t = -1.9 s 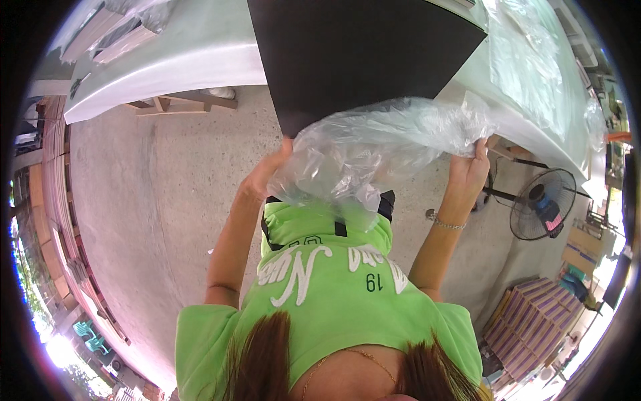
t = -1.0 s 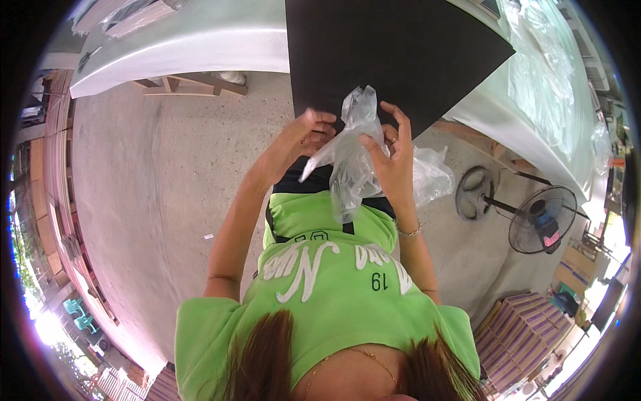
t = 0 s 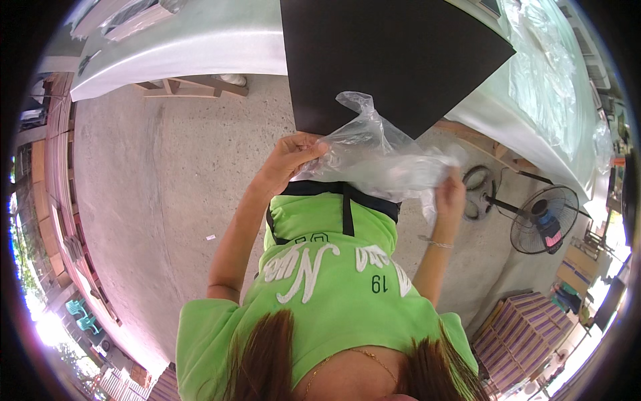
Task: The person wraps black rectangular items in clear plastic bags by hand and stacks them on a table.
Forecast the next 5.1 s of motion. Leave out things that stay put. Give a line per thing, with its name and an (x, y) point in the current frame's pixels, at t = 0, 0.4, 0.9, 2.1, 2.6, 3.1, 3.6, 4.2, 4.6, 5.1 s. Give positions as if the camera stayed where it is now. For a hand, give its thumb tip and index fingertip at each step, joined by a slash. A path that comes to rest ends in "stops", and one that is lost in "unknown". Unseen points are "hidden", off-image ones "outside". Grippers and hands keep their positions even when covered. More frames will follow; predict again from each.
clear plastic bag: (371, 155) (378, 164) (364, 154) (381, 165) (386, 178) (382, 177) (389, 183) (377, 187) (351, 188) (331, 183)
left hand: (321, 148)/(327, 150) (341, 155)/(344, 157) (365, 179)/(362, 171) (338, 146)/(341, 151) (369, 144)/(373, 152) (361, 140)/(363, 146) (375, 148)/(374, 153) (344, 127)/(359, 147) (246, 140)/(292, 133) (261, 153)/(297, 144)
right hand: (455, 168)/(453, 159) (485, 179)/(480, 178) (367, 184)/(368, 174) (411, 171)/(414, 167) (405, 160)/(408, 165) (414, 155)/(413, 151) (389, 165)/(390, 151) (444, 196)/(411, 185) (452, 194)/(425, 176) (445, 166)/(420, 174)

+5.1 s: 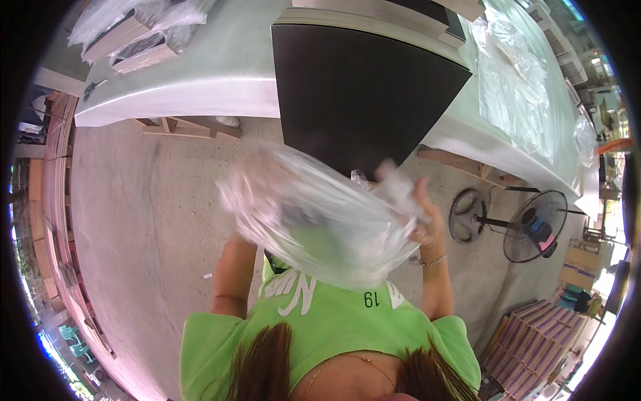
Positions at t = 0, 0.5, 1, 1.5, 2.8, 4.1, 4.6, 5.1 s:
black and white board: (359, 95) (359, 95) (359, 95) (360, 117) (333, 257) stops
clear plastic bag: (322, 216) (326, 198) (321, 194) (383, 87) (338, 278) stops
clear plastic bag: hidden hidden (378, 262) (424, 222) (415, 221) (404, 160) (392, 169) (345, 157)
left hand: (259, 189)/(290, 181) (237, 163)/(265, 142) (221, 159)/(245, 129) (261, 71)/(275, 31) (282, 166)/(284, 168) (380, 122)/(378, 125) (379, 133)/(377, 104) (373, 112)/(361, 108)
right hand: (424, 189)/(402, 199) (418, 210)/(395, 203) (407, 239)/(388, 224) (477, 127)/(484, 111) (441, 168)/(431, 167) (422, 135)/(436, 103) (425, 135)/(427, 113) (367, 203)/(387, 132)

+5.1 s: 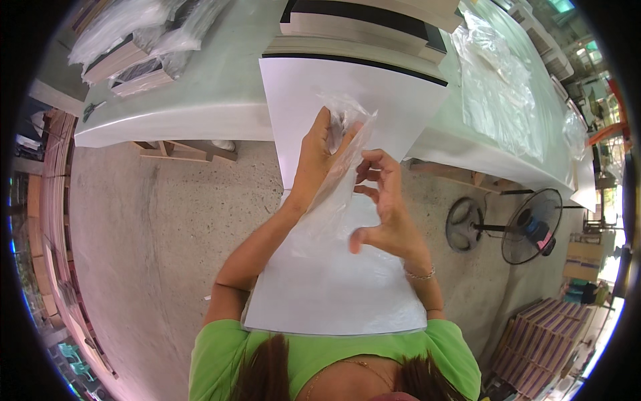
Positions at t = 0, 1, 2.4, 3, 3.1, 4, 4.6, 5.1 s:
black and white board: (346, 105) (346, 105) (346, 105) (346, 105) (346, 105) (346, 105) (349, 140) (363, 174)
clear plastic bag: (335, 175) (363, 178) (324, 184) (371, 226) (378, 207) (363, 158) (376, 85) (375, 150)
left hand: (359, 131)/(348, 128) (346, 170)/(340, 169) (278, 125)/(272, 121) (288, 169)/(309, 188) (289, 190)/(314, 202) (270, 139)/(268, 121) (246, 101)/(263, 64) (243, 134)/(267, 111)
right hand: (357, 216)/(373, 149) (386, 139)/(388, 135) (427, 157)/(421, 155) (464, 169)/(446, 155) (474, 162)/(455, 141) (476, 170)/(458, 150) (458, 123)/(463, 94) (459, 152)/(450, 131)

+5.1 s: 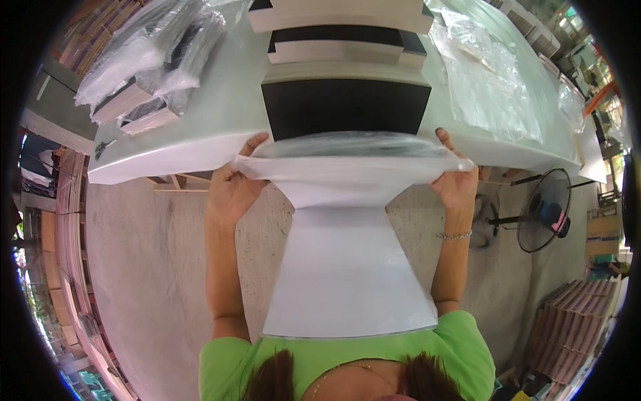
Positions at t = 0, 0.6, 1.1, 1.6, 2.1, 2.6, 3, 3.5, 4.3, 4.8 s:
black and white board: (345, 180) (346, 277) stops
clear plastic bag: (351, 158) (345, 279) stops
clear plastic bag: hidden hidden hidden (480, 83) (474, 82) (439, 172) (401, 195) (377, 180) (382, 191) (402, 193)
left hand: (248, 160)/(267, 138) (288, 200)/(292, 199) (294, 212)/(297, 213) (282, 213)/(286, 214) (253, 182)/(257, 177) (398, 228)/(412, 176) (336, 194)/(338, 187) (305, 171)/(305, 160) (291, 172)/(302, 177) (324, 193)/(327, 190)
right hand: (449, 150)/(438, 131) (390, 204)/(389, 197) (469, 111)/(474, 108) (464, 93)/(469, 94) (478, 81)/(478, 79) (416, 192)/(411, 190) (466, 142)/(460, 148) (462, 150)/(454, 153) (461, 157)/(456, 163) (469, 151)/(465, 156)

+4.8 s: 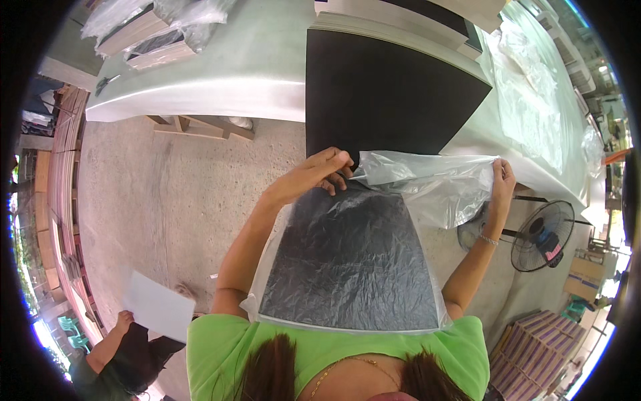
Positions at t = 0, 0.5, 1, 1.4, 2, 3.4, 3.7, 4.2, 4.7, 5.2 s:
clear plastic bag: (426, 182) (429, 187) (386, 167) (394, 173) (383, 173) (352, 173) (386, 164) (395, 208) (373, 182) (377, 186)
clear plastic bag: hidden hidden hidden hidden hidden hidden (436, 217) (429, 241) (423, 257) (430, 256)
left hand: (350, 165)/(350, 161) (372, 187)/(372, 171) (377, 155)/(376, 137) (344, 160)/(343, 151) (365, 164)/(362, 171) (383, 185)/(374, 183) (322, 135)/(315, 134) (357, 124)/(372, 140) (287, 108)/(328, 105) (262, 126)/(303, 111)
right hand: (497, 159)/(491, 162) (488, 161)/(487, 159) (408, 162)/(410, 154) (421, 148)/(423, 149) (367, 176)/(375, 157) (394, 186)/(394, 174) (459, 164)/(456, 162) (482, 219)/(459, 207) (455, 188)/(431, 184) (477, 192)/(459, 185)

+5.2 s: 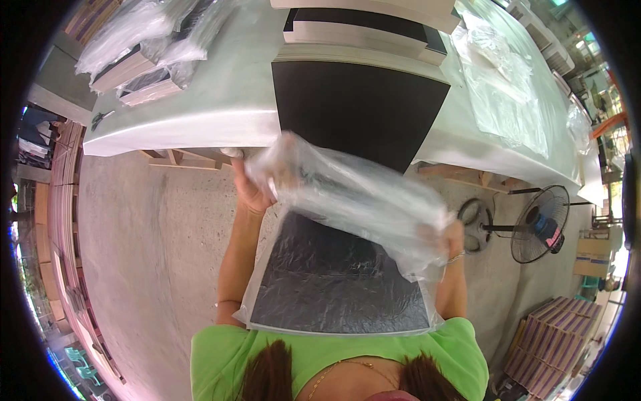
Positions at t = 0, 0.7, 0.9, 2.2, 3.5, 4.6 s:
black and white board: (355, 118) (355, 134) (352, 152) (342, 264) stops
clear plastic bag: (351, 195) (366, 98) (366, 121) (343, 278) stops
clear plastic bag: (419, 259) (393, 184) (387, 195) (452, 196) (383, 195) (374, 179)
left hand: (244, 153)/(279, 136) (255, 115)/(272, 61) (245, 134)/(261, 79) (331, 177)/(331, 185) (367, 168)/(361, 174) (312, 133)/(311, 138)
right hand: (456, 190)/(439, 186) (459, 123)/(452, 81) (468, 141)/(461, 103) (534, 141)/(509, 119) (391, 171)/(401, 127) (423, 159)/(419, 158)

